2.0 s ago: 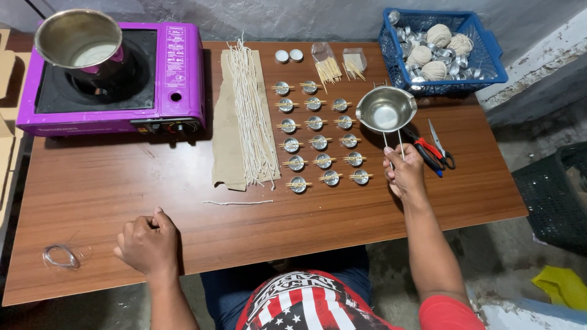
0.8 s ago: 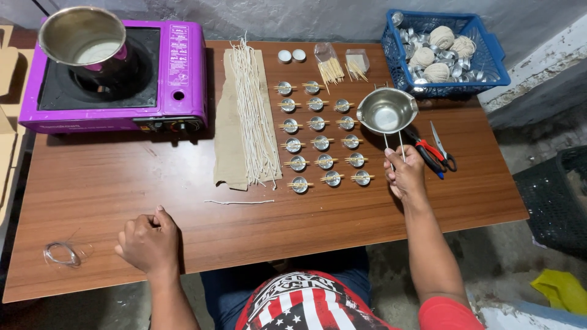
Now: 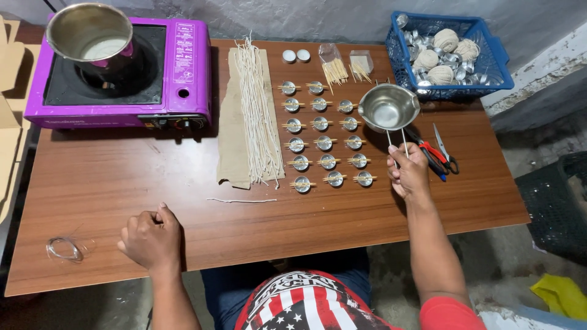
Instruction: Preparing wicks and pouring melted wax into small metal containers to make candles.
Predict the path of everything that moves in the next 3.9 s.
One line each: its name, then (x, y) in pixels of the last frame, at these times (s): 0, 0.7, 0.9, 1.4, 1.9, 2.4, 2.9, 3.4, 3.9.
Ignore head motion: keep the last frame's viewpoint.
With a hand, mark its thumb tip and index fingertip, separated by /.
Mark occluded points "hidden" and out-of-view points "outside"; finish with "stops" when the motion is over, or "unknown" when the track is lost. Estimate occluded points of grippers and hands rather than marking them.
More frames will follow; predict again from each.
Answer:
small steel pouring pot with wire handle: (389, 109) (367, 104) (366, 104) (365, 105) (367, 105) (365, 104) (347, 100) (335, 100) (333, 99)
right hand: (391, 148)/(401, 152) (372, 144)/(381, 144) (371, 144)/(380, 144) (371, 144)/(380, 144) (371, 145)/(380, 146) (371, 144)/(380, 144) (356, 140)/(365, 140) (346, 140)/(354, 140) (344, 140)/(353, 140)

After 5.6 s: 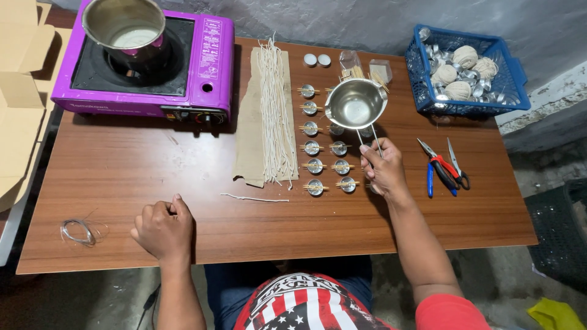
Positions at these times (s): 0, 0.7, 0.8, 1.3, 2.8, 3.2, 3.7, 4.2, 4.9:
small steel pouring pot with wire handle: (356, 105) (354, 105) (354, 106) (354, 107) (355, 129) stops
right hand: (364, 146)/(372, 147) (363, 146)/(372, 147) (362, 146)/(371, 146) (364, 147)/(372, 148) (363, 172)/(371, 172) stops

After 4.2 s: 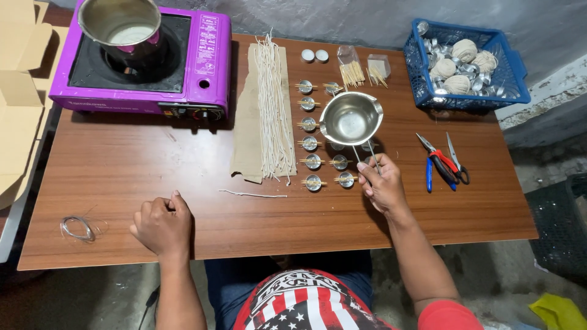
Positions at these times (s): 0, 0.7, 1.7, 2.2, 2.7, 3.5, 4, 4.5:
small steel pouring pot with wire handle: (351, 121) (350, 120) (349, 121) (354, 120) (374, 122) (381, 128) stops
right hand: (360, 164)/(368, 165) (360, 164)/(367, 164) (359, 163)/(367, 163) (365, 163)/(373, 163) (381, 166)/(390, 167) (385, 172)/(394, 172) stops

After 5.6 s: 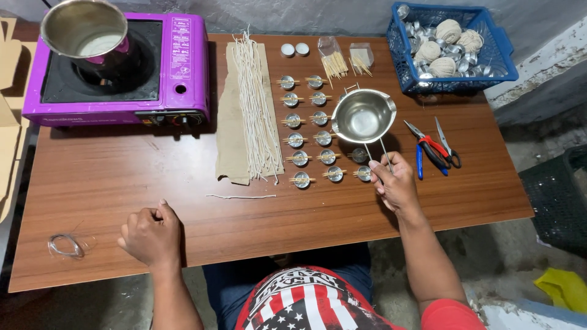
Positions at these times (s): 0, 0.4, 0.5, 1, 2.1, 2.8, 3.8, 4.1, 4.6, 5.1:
small steel pouring pot with wire handle: (364, 118) (366, 118) (368, 118) (389, 121) (403, 126) stops
right hand: (372, 162)/(381, 162) (376, 161)/(385, 161) (378, 161)/(387, 161) (393, 164)/(406, 169) (403, 169)/(416, 174) stops

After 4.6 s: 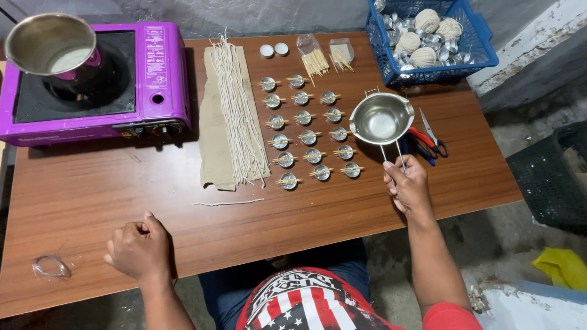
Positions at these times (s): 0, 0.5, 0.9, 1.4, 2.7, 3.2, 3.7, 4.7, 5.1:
small steel pouring pot with wire handle: (382, 120) (381, 121) (382, 120) (380, 120) (390, 134) stops
right hand: (386, 163)/(399, 167) (386, 164)/(398, 168) (386, 162)/(398, 167) (385, 162)/(398, 167) (394, 177)/(408, 182) stops

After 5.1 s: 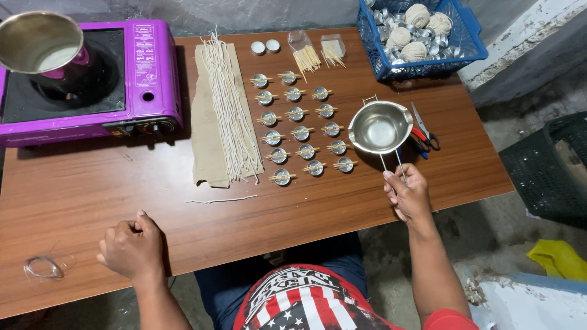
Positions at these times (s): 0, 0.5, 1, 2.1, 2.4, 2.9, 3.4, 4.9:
small steel pouring pot with wire handle: (381, 129) (381, 129) (368, 129) (349, 131) (349, 131) (349, 131) (349, 132) (319, 131)
right hand: (386, 172)/(398, 177) (386, 172)/(398, 177) (379, 175)/(392, 179) (363, 177)/(376, 180) (363, 178)/(375, 181) (363, 178)/(375, 180) (363, 178)/(376, 180) (340, 176)/(349, 175)

